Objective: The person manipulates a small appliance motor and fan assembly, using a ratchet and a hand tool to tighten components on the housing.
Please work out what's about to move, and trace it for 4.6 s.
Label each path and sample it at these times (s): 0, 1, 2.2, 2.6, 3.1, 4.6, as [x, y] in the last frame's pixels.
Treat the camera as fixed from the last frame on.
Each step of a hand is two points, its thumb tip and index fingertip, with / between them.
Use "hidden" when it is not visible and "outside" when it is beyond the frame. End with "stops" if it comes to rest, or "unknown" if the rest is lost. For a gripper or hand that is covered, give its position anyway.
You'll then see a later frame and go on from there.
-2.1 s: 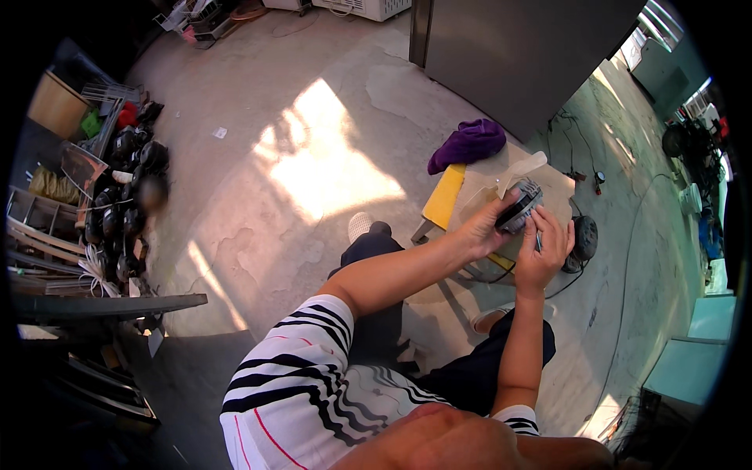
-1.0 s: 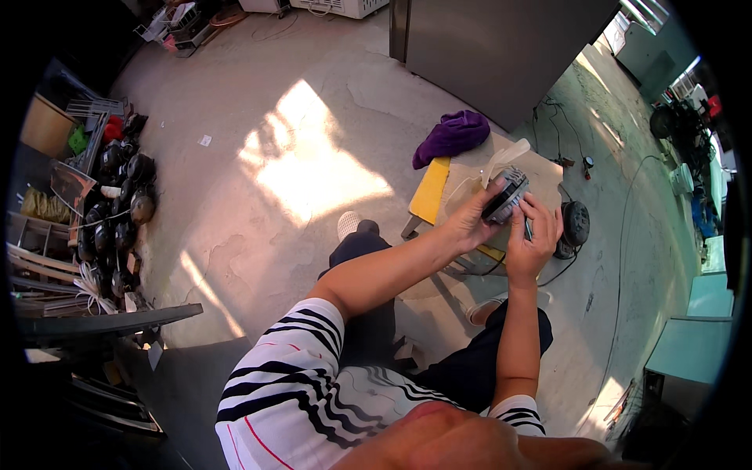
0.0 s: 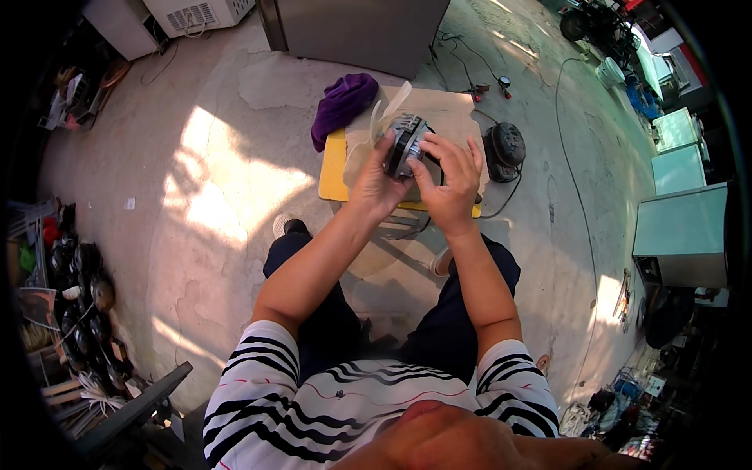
small motor with white fan blades: [403, 143] [397, 144] [390, 140] [394, 145] [386, 140] [398, 206]
long steel bolt: hidden hidden [419, 152] [431, 141] [443, 130] hidden
left hand: [388, 131]/[404, 134] [381, 131]/[403, 134] [370, 124]/[390, 127] [386, 133]/[398, 133] [360, 127]/[381, 123] [369, 179]/[405, 173]
right hand: [419, 159]/[424, 151] [416, 160]/[421, 153] [428, 163]/[433, 154] [410, 145]/[412, 141] [438, 133]/[432, 137] [411, 225]/[399, 200]

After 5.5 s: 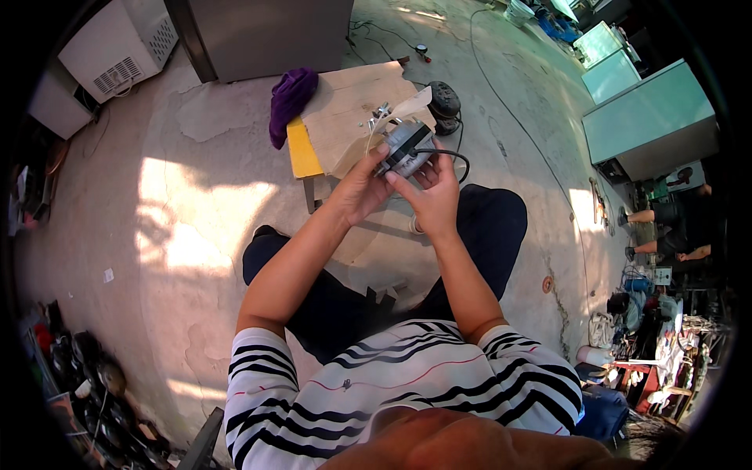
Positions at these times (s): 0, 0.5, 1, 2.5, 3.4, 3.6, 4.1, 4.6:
small motor with white fan blades: [405, 146] [365, 138] [367, 137] [329, 132] [338, 131] [339, 131] [340, 132] [348, 138]
ratchet wrench with black handle: [395, 121] [395, 121] [395, 121] [389, 187] [372, 192] [375, 191] [360, 190] [372, 170]
left hand: [383, 142]/[402, 141] [346, 137]/[362, 130] [352, 139]/[363, 136] [312, 129]/[324, 121] [326, 135]/[324, 127] [329, 133]/[322, 122] [328, 136]/[330, 127] [335, 137]/[341, 135]
right hand: [390, 176]/[426, 136] [386, 165]/[392, 153] [378, 158]/[383, 153] [389, 170]/[373, 153] [376, 168]/[356, 170] [379, 167]/[359, 166] [356, 183]/[361, 154] [366, 182]/[367, 175]

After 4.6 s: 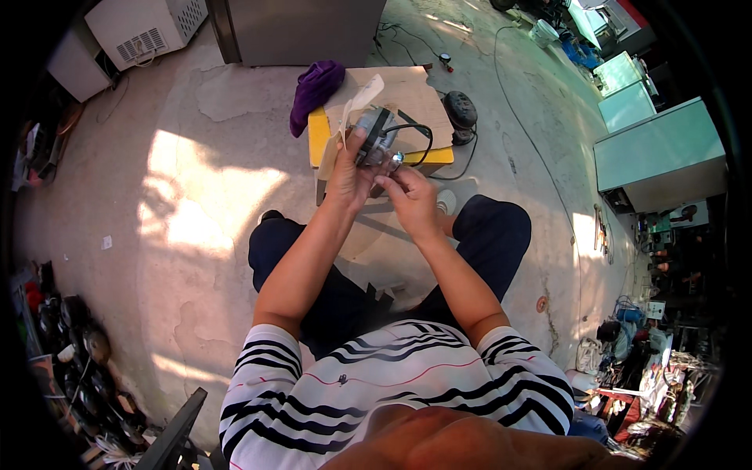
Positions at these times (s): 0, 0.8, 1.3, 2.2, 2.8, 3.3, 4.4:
ratchet wrench with black handle: [390, 168] [399, 180] [391, 198] [399, 177] [393, 198] [385, 196] [395, 198]
right hand: [383, 178]/[384, 173] [397, 176]/[393, 166] [396, 176]/[379, 180] [391, 186]/[392, 179] [401, 176]/[381, 181] [386, 185]/[377, 184] [405, 174]/[380, 178]

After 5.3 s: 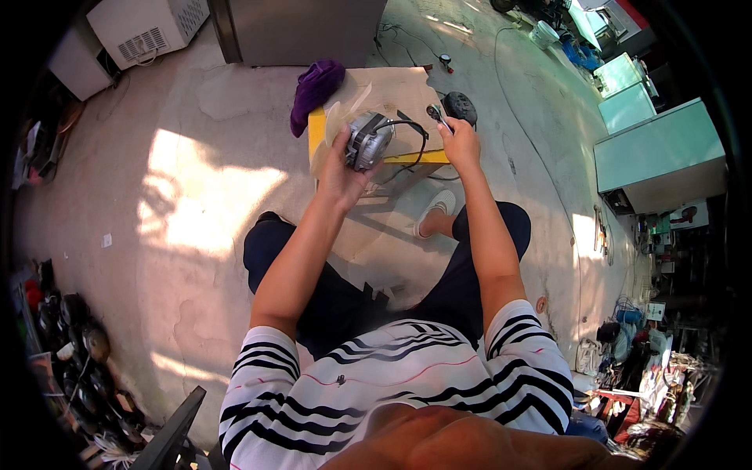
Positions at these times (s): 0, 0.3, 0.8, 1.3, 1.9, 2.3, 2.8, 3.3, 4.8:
small motor with white fan blades: [365, 140] [372, 142] [385, 137] [381, 137] [381, 140] [383, 140] [386, 140] [385, 137] [379, 144]
ratchet wrench with black handle: [445, 125] [431, 129] [438, 138] stops
left hand: [342, 126]/[363, 128] [349, 128]/[370, 128] [360, 130]/[390, 130] [360, 132]/[387, 131] [357, 131]/[387, 130] [362, 133]/[386, 133] [366, 134]/[387, 133] [364, 132]/[385, 131] [358, 137]/[376, 133]
right hand: [440, 126]/[445, 122] [437, 124]/[440, 116] [380, 166]/[395, 138] [380, 166]/[390, 138] [376, 176]/[385, 144] [379, 180]/[388, 148] [382, 182]/[392, 150] stops

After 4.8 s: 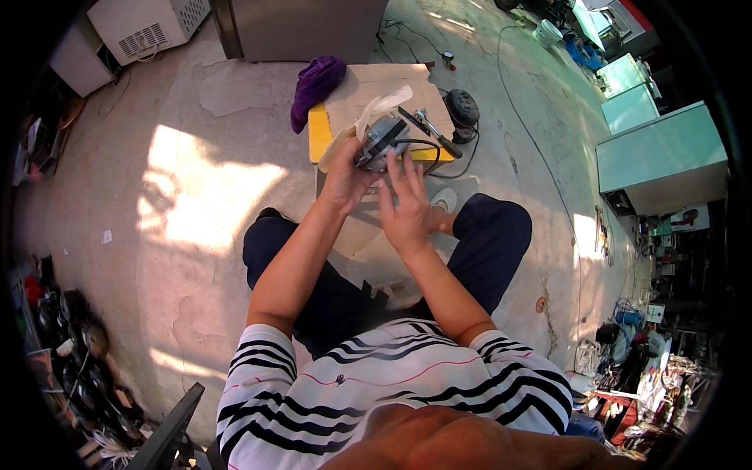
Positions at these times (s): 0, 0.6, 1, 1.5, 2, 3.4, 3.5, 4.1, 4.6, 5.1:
left hand: [358, 134]/[377, 130] [363, 134]/[377, 132] [363, 134]/[376, 132] [360, 133]/[373, 130] [358, 130]/[373, 129] [373, 140]/[370, 127] [373, 141]/[370, 127] [367, 138]/[365, 129] stops
right hand: [382, 184]/[388, 150] [382, 184]/[390, 150] [382, 185]/[388, 151] [382, 184]/[389, 149] [381, 182]/[385, 149] [404, 154]/[393, 171] [404, 154]/[392, 170] [392, 161]/[393, 169] [402, 151]/[393, 172] [390, 159]/[388, 169]

